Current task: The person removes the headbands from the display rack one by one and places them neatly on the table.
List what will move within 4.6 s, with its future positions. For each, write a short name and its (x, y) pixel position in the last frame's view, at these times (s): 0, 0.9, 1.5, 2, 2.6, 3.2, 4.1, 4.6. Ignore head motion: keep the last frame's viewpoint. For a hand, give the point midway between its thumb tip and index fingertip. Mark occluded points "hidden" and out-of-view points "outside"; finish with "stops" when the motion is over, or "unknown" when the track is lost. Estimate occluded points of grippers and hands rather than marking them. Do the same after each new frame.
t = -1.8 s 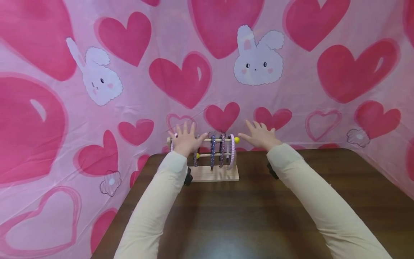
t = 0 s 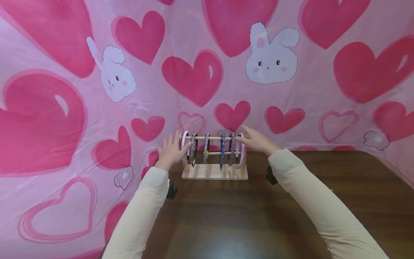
light pink ribbed headband: (243, 150) (243, 150) (243, 150) (243, 150) (244, 149) (245, 148) (252, 140) (261, 137)
right hand: (239, 131) (239, 132) (238, 133) (240, 134) (240, 137) (241, 136) (251, 127) (263, 123)

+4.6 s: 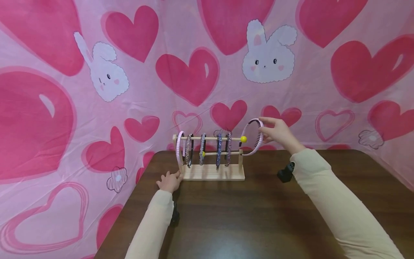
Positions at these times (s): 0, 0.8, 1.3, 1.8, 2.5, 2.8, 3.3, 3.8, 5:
light pink ribbed headband: (258, 137) (276, 142) (280, 148) (280, 155) (279, 163) (278, 165) (276, 167) (272, 170) (268, 173)
right hand: (260, 123) (281, 127) (289, 136) (290, 145) (292, 155) (292, 158) (288, 164) (285, 173) (275, 180)

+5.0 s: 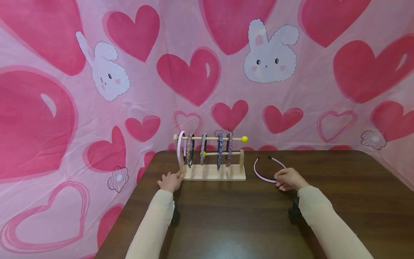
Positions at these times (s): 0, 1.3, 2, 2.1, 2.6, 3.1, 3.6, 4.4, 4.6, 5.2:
right hand: (277, 180) (272, 139) (259, 127) (256, 125) (246, 126) (238, 129) (232, 134) (226, 140) (227, 140) (232, 134)

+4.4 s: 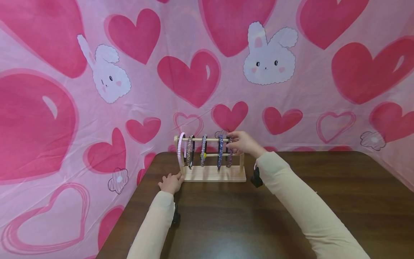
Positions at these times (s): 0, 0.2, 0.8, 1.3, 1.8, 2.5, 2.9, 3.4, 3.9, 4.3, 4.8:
purple glitter headband: (230, 152) (231, 152) (234, 146) (236, 141) (244, 136) (258, 132) (270, 130) (286, 132) (297, 138) (302, 141) (310, 150)
right hand: (226, 141) (228, 141) (232, 135) (235, 129) (242, 122) (261, 117) (274, 116) (293, 117) (306, 124) (314, 130) (321, 140)

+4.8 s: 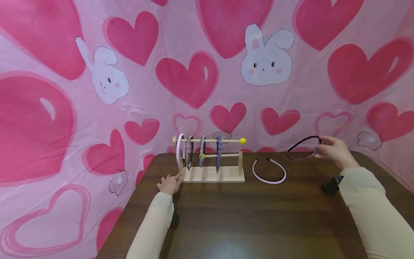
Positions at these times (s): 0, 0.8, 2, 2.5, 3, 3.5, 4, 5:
purple glitter headband: (308, 150) (310, 166) hidden hidden (306, 178) stops
right hand: (318, 141) (324, 160) unknown

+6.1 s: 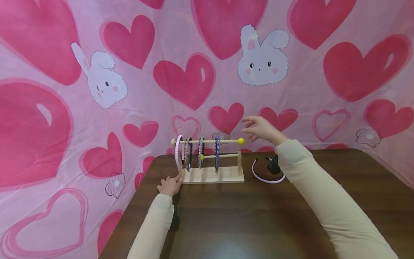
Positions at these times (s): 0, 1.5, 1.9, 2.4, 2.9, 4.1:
blue glitter headband: (217, 153) (217, 153) (218, 154) (221, 151) (226, 145) (252, 132)
right hand: (242, 126) (214, 142) (213, 143) (216, 140) (223, 132) (253, 120)

